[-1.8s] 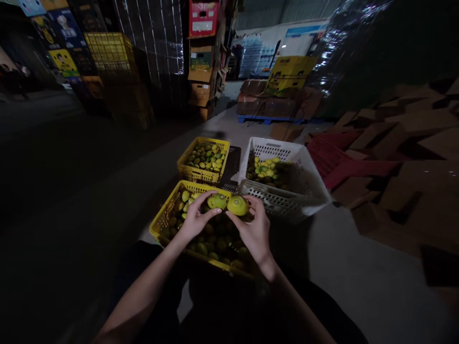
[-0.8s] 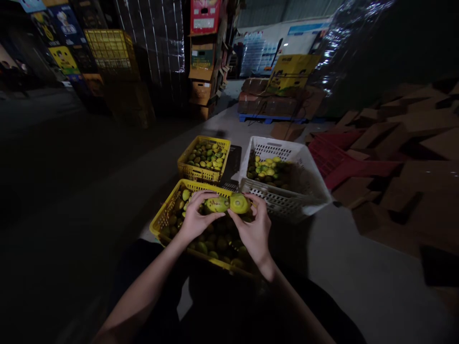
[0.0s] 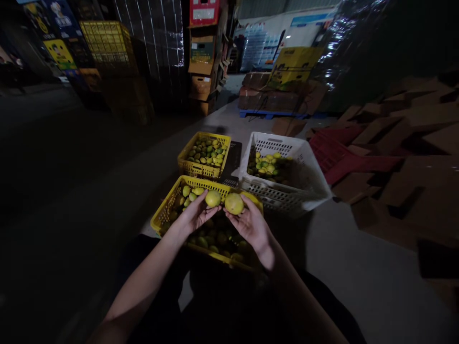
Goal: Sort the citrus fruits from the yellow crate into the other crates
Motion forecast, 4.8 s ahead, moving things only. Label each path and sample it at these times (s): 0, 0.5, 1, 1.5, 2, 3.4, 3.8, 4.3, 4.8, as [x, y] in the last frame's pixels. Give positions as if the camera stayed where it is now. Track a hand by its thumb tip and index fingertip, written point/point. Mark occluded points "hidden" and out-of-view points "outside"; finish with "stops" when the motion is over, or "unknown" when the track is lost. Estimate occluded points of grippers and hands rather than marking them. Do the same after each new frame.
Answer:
small green lemon: [213, 199] [210, 200] [207, 199] [203, 212] [205, 214] [205, 197] [209, 199] [203, 207] [204, 200]
yellow-green lemon: [234, 204] [231, 204] [235, 209] [237, 218] [236, 220] [231, 207] [229, 206] [239, 217] [232, 206]
left hand: [208, 191]/[217, 197] [206, 193]/[213, 198] [203, 190]/[212, 195] [212, 198]/[213, 214] [213, 201]/[216, 218] [197, 190]/[216, 196] [202, 192]/[213, 199] [207, 192]/[209, 204] [203, 189]/[209, 194]
right hand: [239, 195]/[232, 198] [237, 196]/[230, 200] [239, 196]/[233, 199] [235, 199]/[233, 209] [234, 203]/[233, 211] [235, 194]/[232, 199] [233, 196]/[231, 198] [237, 197]/[237, 206] [236, 194]/[233, 197]

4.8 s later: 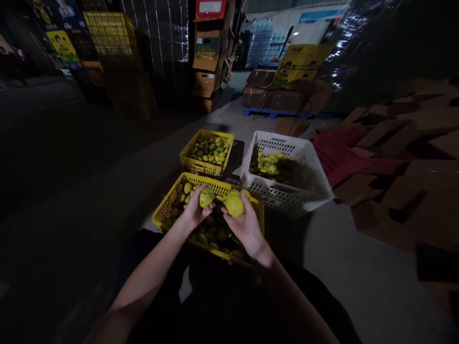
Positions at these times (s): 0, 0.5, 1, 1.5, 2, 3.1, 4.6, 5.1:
yellow-green lemon: [235, 204] [232, 207] [234, 212] [234, 209] [234, 206] [255, 210] hidden hidden
left hand: [206, 186]/[212, 191] [203, 191]/[209, 193] [202, 192]/[209, 191] [204, 191]/[212, 192] [202, 189]/[211, 192] [222, 229]/[222, 230] [190, 237]/[188, 234] [202, 222]/[202, 218]
right hand: [239, 192]/[236, 195] [236, 191]/[230, 199] [238, 197]/[230, 202] unknown

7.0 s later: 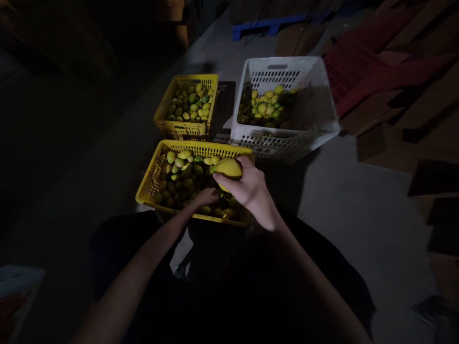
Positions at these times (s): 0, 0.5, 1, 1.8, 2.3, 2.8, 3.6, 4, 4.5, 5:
large yellow lemon: [227, 171] [233, 161] [221, 161] [217, 164] [214, 165] [206, 164] [208, 171] [210, 159] stops
round greenish-yellow lemon: hidden hidden [180, 158] [188, 165] [184, 164] [182, 160] [186, 171] [179, 164] stops
right hand: [215, 174]/[226, 167] [221, 168]/[229, 150] [208, 169]/[222, 148] [204, 178]/[221, 150] [206, 176]/[219, 152] [212, 162]/[211, 158] [215, 152]/[203, 174] [198, 170]/[217, 148] [196, 174]/[214, 149] [196, 174]/[213, 149]

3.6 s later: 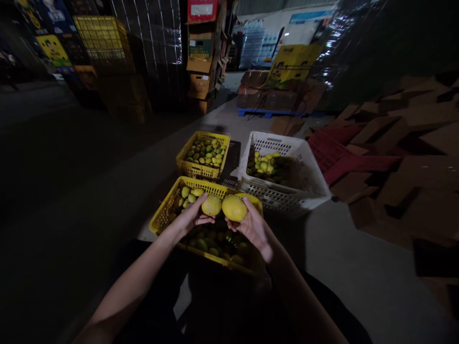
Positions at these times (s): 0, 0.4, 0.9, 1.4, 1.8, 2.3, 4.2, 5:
large yellow lemon: [235, 208] [237, 199] [236, 201] [235, 201] [237, 198] [233, 202] [231, 206] [227, 205]
round greenish-yellow lemon: [212, 205] [212, 198] [214, 200] [213, 200] [214, 199] [212, 195] [198, 194] [201, 200]
left hand: [207, 191]/[215, 204] [220, 211]/[208, 190] [220, 215]/[211, 192] [219, 214]/[212, 192] [218, 212]/[212, 189] [205, 193]/[205, 190] [209, 198]/[194, 188] [194, 193]/[205, 193]
right hand: [242, 194]/[229, 210] [228, 206]/[242, 191] [225, 209]/[240, 192] [225, 209]/[239, 192] [228, 208]/[238, 189] [241, 201]/[237, 195] [228, 204]/[236, 195] [235, 204]/[231, 197]

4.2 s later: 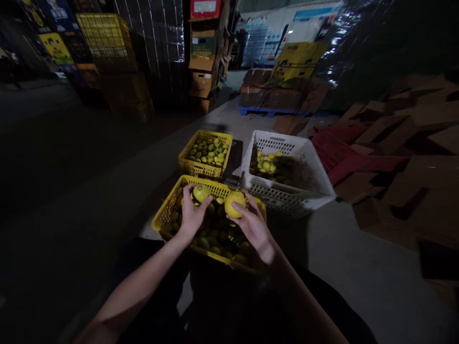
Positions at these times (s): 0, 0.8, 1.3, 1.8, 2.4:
large yellow lemon: [235, 204] [231, 204] [231, 213] [238, 218] [237, 217]
round greenish-yellow lemon: [202, 193] [204, 199] [201, 204] [203, 211] [207, 207]
left hand: [212, 196]/[198, 186] [198, 192]/[208, 192] [200, 188]/[208, 193] [204, 196]/[210, 201] [202, 195]/[214, 200]
right hand: [232, 203]/[239, 194] [239, 203]/[235, 196] [235, 199]/[229, 203] [239, 198]/[228, 210] [241, 202]/[232, 204]

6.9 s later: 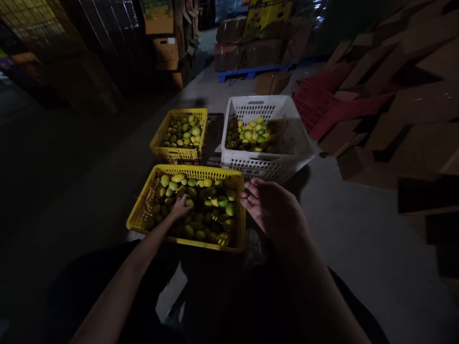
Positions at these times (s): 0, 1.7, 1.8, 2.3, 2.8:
oval yellow lemon: [188, 203] [250, 188] [241, 190] [202, 186] [193, 190]
pale yellow-green lemon: hidden [195, 187] [184, 175] [159, 180] [170, 185]
left hand: [191, 205]/[191, 197] [195, 180]/[200, 188] [182, 171]/[192, 180] [169, 190]/[160, 167] [182, 194]/[168, 174]
right hand: [258, 183]/[256, 181] [255, 176]/[244, 178] [247, 177]/[235, 182] [200, 191]/[207, 174] [187, 202]/[198, 182]

